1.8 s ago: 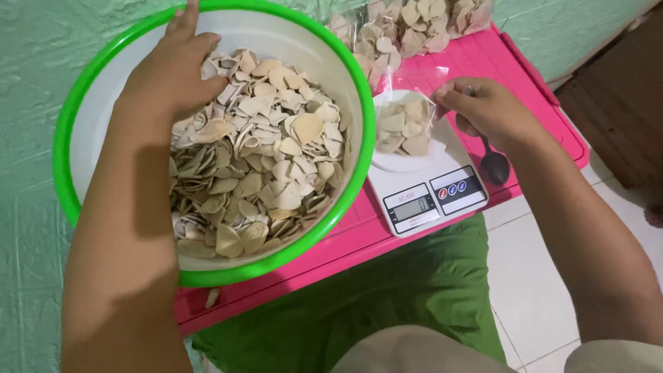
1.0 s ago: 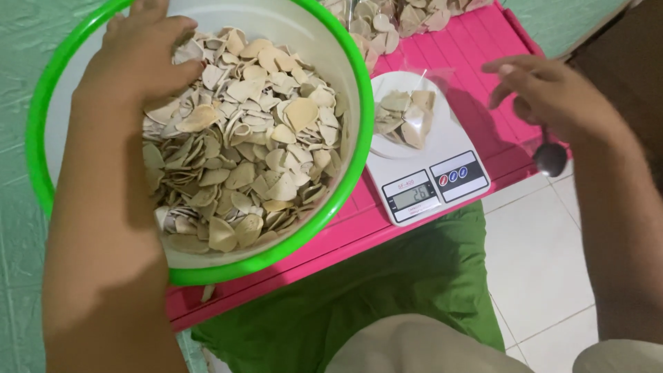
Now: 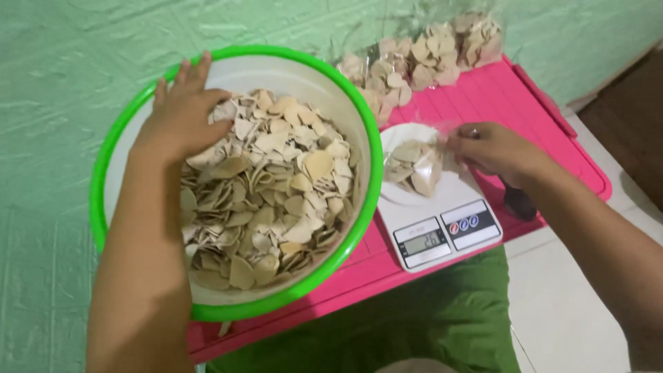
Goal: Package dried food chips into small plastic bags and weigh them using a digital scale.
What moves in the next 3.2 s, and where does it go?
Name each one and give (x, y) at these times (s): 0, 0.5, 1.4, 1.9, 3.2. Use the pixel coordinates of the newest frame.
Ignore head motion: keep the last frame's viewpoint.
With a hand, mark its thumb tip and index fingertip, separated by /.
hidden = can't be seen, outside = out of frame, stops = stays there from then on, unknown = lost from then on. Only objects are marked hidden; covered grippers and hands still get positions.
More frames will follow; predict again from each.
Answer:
small clear bag filled with chips: (416, 163) (440, 89) (437, 81) (433, 87) (431, 84)
metal spoon: (513, 193) (520, 160) (532, 107) (562, 117) (535, 135)
right hand: (447, 142)/(446, 157) (483, 79)/(467, 86) (462, 62)/(462, 41) (459, 106)/(464, 87) (443, 103)/(458, 111)

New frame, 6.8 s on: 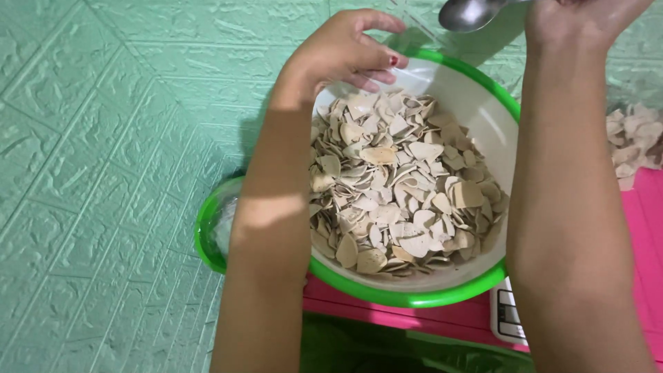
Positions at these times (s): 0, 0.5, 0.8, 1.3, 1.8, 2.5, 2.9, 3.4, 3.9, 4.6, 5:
metal spoon: hidden hidden hidden (429, 68) (423, 40) outside outside (399, 28) (405, 57) (394, 82) (388, 86)
small clear plastic bag: (409, 26) (415, 70) (406, 72) (400, 51) (400, 16) (372, 14) (365, 17) (338, 17) (322, 26) (328, 32) (321, 31)
left hand: (393, 65)/(402, 27) (407, 78)/(417, 36) (410, 88)/(427, 59) (408, 32)/(413, 12) outside outside outside outside outside outside outside

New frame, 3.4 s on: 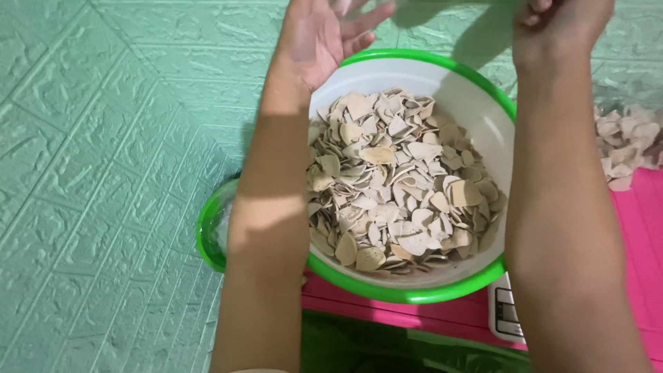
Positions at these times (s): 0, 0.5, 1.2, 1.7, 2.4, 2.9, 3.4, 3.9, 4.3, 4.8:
metal spoon: (397, 32) (403, 60) (392, 85) (387, 89) (489, 14) outside outside (432, 9) (438, 53) (429, 52)
small clear plastic bag: (337, 21) (321, 29) (327, 35) (320, 34) (334, 25) (361, 25) (371, 28) (350, 18) (332, 12) (329, 6)
left hand: outside outside outside outside outside outside outside/(388, 4) outside outside outside
right hand: outside (429, 6)/(421, 37) (394, 61)/(388, 81) (401, 55)/(392, 74) outside outside outside outside/(467, 3) outside/(449, 24) outside/(432, 34)

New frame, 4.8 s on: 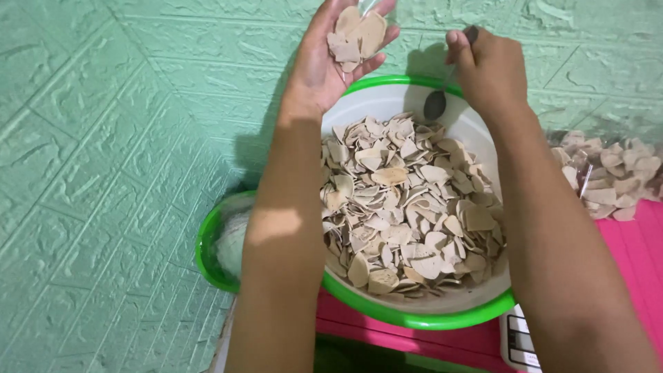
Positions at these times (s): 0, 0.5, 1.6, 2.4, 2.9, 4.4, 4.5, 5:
metal spoon: (446, 81) (441, 84) (431, 92) (411, 95) (388, 96) (432, 93) (421, 106) (394, 119)
right hand: (450, 31)/(450, 65) (442, 46)/(445, 69) (428, 63)/(421, 93) (445, 37)/(425, 72) (399, 75)/(391, 84) (472, 26)/(451, 65) (451, 46)/(434, 80) (412, 78)/(398, 107)

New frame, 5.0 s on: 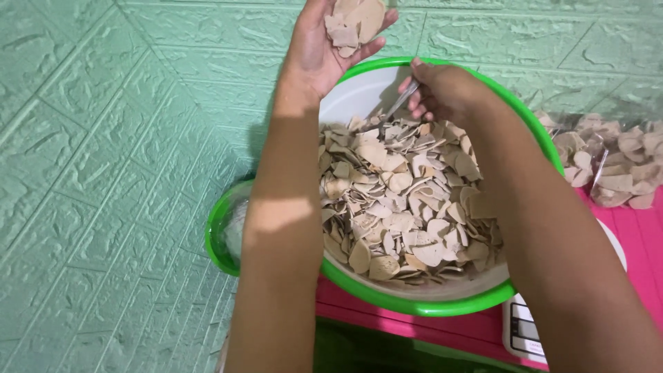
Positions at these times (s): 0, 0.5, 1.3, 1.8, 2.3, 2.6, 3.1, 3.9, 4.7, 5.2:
metal spoon: (398, 105) (394, 105) (506, 11) outside (421, 79) (429, 87) (428, 90) (413, 108) (401, 106) (396, 106)
small clear plastic bag: (355, 22) (355, 22) (357, 35) (366, 36) (366, 23) (355, 25) (350, 21) stops
right hand: (417, 61)/(402, 91) (411, 69)/(398, 92) outside outside (461, 22)/(441, 54) (456, 39)/(442, 68) (449, 44)/(438, 71) (422, 79)/(413, 100) (421, 75)/(409, 91) (415, 78)/(404, 93)

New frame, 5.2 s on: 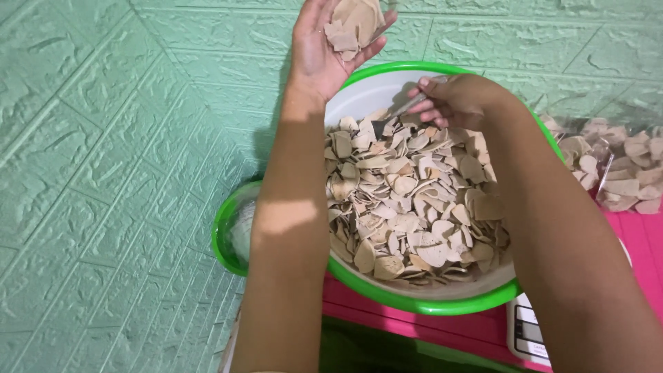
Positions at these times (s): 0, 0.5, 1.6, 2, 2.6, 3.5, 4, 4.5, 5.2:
metal spoon: (402, 110) (409, 113) (484, 28) (495, 17) outside outside (432, 79) (431, 86) (424, 105)
small clear plastic bag: (354, 25) (355, 24) (361, 30) (371, 36) (386, 45) (323, 14) (329, 16) (329, 18) (336, 28)
right hand: (420, 82)/(410, 97) (423, 83)/(414, 100) outside outside outside outside (465, 23)/(447, 53) (443, 46)/(438, 69) (447, 70)/(433, 92)

